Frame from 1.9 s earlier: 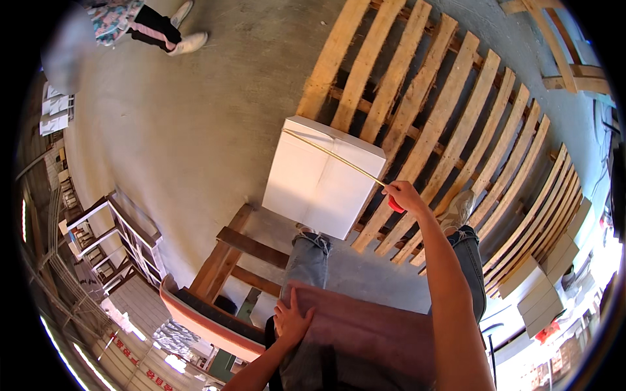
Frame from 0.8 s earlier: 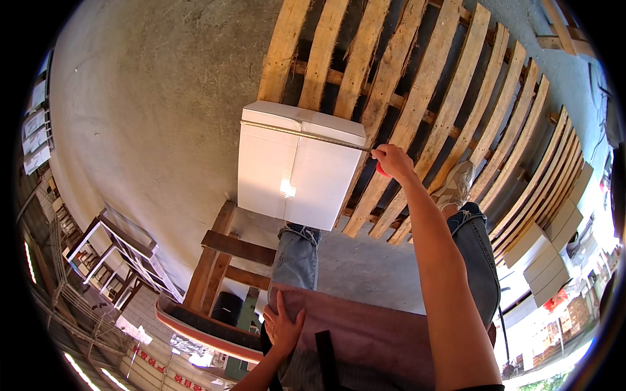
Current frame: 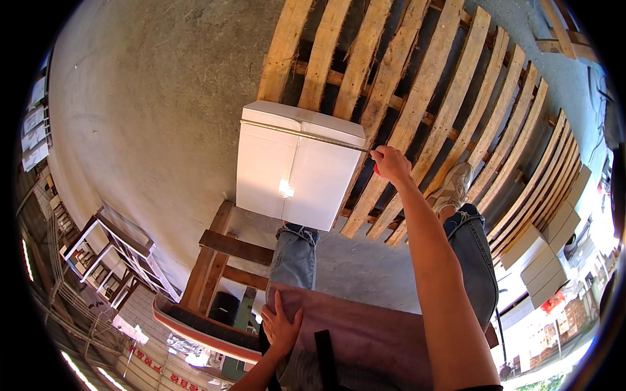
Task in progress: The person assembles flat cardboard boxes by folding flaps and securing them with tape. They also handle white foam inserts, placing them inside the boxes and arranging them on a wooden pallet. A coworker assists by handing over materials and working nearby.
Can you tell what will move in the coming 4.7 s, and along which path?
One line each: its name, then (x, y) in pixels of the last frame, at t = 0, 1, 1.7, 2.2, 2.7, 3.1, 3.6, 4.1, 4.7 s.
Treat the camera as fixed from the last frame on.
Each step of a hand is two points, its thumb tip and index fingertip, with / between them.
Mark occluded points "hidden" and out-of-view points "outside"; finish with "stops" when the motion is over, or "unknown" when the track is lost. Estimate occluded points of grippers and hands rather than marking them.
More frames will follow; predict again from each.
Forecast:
red tape measure: (378, 169) (377, 169) (377, 171) (341, 233) (346, 257) (331, 266) (330, 288) (339, 255) (358, 182)
left hand: (301, 313)/(276, 293) (301, 313)/(275, 293) (300, 313)/(275, 294) (300, 313)/(276, 294) (299, 311)/(276, 292) (299, 310)/(276, 291) (283, 303)/(262, 284) (275, 309)/(259, 287) (302, 312)/(279, 288)
right hand: (373, 151)/(376, 158) (373, 151)/(377, 159) (374, 152)/(377, 160) (335, 210)/(337, 219) (350, 234)/(341, 241) (336, 244)/(329, 251) (328, 266)/(319, 273) (341, 229)/(325, 240) (359, 168)/(349, 178)

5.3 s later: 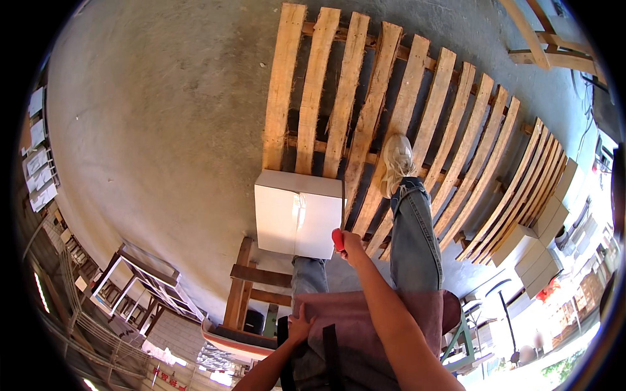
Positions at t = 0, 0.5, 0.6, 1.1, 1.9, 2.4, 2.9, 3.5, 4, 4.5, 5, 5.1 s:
red tape measure: (338, 239) (334, 247) (333, 247) (333, 248) (338, 317) outside outside hidden hidden hidden hidden hidden
left hand: (318, 319)/(301, 303) (319, 316)/(302, 301) (319, 316)/(302, 301) (320, 316)/(303, 300) (284, 299)/(281, 287) (165, 372)/(170, 352) outside unknown
right hand: (342, 232)/(336, 238) (341, 237)/(334, 243) (340, 238)/(333, 245) (338, 239)/(333, 244) (338, 298)/(326, 304) outside outside unknown

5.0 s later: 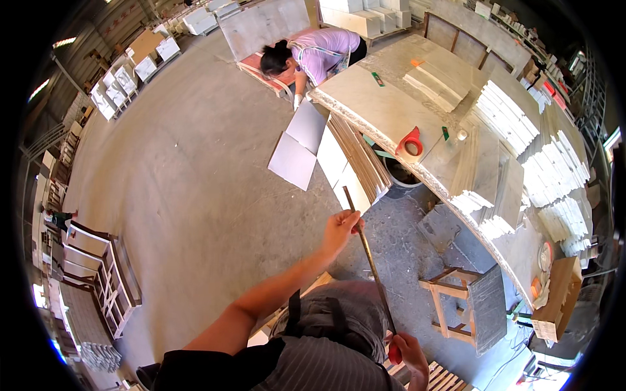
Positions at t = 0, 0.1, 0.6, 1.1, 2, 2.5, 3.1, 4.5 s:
red tape measure: (394, 352) (405, 345) (483, 247) (479, 241) (467, 239) (469, 239) (488, 239) (501, 218)
left hand: (361, 215)/(366, 224) (378, 203)/(383, 212) (438, 222)/(438, 220) (443, 207)/(446, 204) (465, 202)/(475, 194) (465, 200)/(474, 194) (467, 200)/(474, 194) (464, 188)/(462, 189)
right hand: (397, 335)/(388, 340) (407, 327)/(398, 333) (490, 231)/(480, 236) (486, 227)/(476, 230) (476, 226)/(466, 228) (477, 225)/(466, 227) (494, 222)/(482, 225) (494, 206)/(493, 213)

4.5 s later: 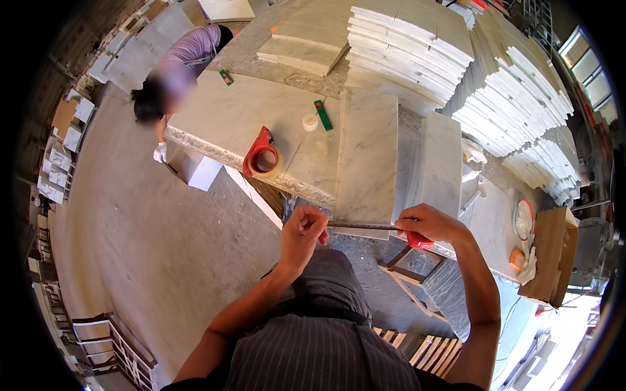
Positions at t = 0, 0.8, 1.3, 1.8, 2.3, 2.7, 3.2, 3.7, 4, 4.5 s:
red tape measure: (419, 239) (424, 246) (424, 247) (424, 247) (426, 246) (406, 275) (323, 269) (254, 247) (194, 237) (174, 226)
left hand: (327, 220)/(324, 221) (332, 225)/(328, 223) (334, 227)/(329, 221) (335, 237)/(336, 222) (339, 238)/(339, 223) (320, 238)/(309, 216) (258, 237)/(267, 229) (205, 217)/(217, 210) (153, 203)/(162, 196) (146, 190)/(149, 197)
right hand: (399, 224)/(403, 233) (405, 230)/(406, 238) (405, 229)/(407, 239) (404, 229)/(406, 238) (408, 230)/(411, 238) (390, 254)/(391, 261) (311, 243)/(307, 253) (246, 223)/(246, 234) (189, 218)/(191, 226) (167, 208)/(172, 218)

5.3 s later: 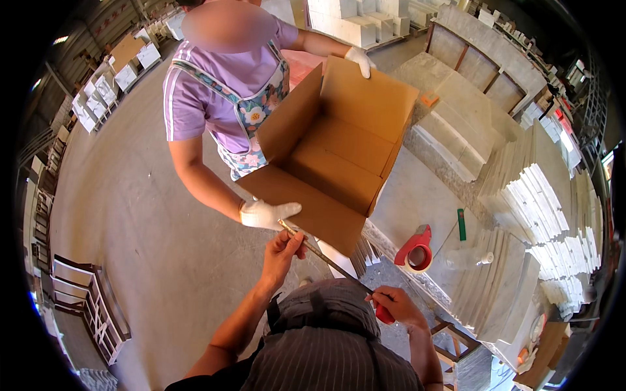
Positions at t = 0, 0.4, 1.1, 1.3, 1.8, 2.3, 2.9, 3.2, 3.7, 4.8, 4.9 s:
red tape measure: (383, 313) (408, 309) (409, 303) (413, 300) (381, 319) (384, 322) (381, 321) (392, 308) (403, 298) (395, 295) (395, 293)
left hand: (298, 234)/(303, 242) (291, 245)/(311, 249) (326, 262)/(334, 266) (336, 271)/(339, 268) (347, 263)/(354, 261) (336, 256)/(342, 268) (351, 259)/(355, 270) (358, 267)/(363, 271) (365, 276)/(367, 271) (328, 186)/(336, 151) (337, 177)/(350, 144)
right hand: (376, 296)/(370, 300) (401, 291)/(394, 296) (408, 281)/(398, 288) (411, 278)/(401, 285) (375, 298)/(367, 306) (378, 304)/(367, 308) (373, 301)/(363, 306) (391, 283)/(378, 292) (407, 275)/(393, 276) (400, 273)/(388, 270) (400, 271)/(389, 269)

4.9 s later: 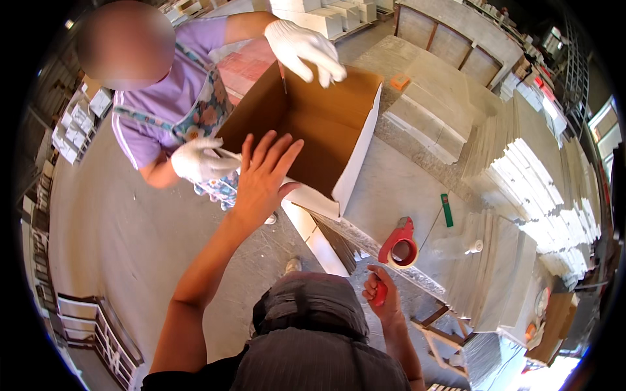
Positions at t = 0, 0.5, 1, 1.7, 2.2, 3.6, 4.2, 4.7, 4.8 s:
red tape measure: (379, 293) (353, 270) (413, 228) (401, 197) (410, 184) (387, 242) (376, 226) (368, 243) (371, 258)
white cardboard box with brown interior and loose flaps: (308, 135) (293, 77) (305, 76) (301, 106) (292, 115) (333, 138) (333, 145) (313, 155) (313, 160)
left hand: (295, 185)/(302, 148) (227, 41)/(228, 50) (210, 83)/(221, 79) (248, 181)/(249, 181) (284, 110)/(280, 93) (292, 45)/(296, 1) (258, 220)/(297, 205) (299, 207)/(320, 188) (308, 215)/(322, 196)
right hand: (382, 270)/(370, 269) (363, 248)/(355, 240) (423, 205)/(436, 191) (421, 178)/(432, 151) (412, 169)/(419, 141) (409, 233)/(427, 222) (406, 204)/(424, 191) (375, 225)/(390, 216) (380, 239)/(392, 231)

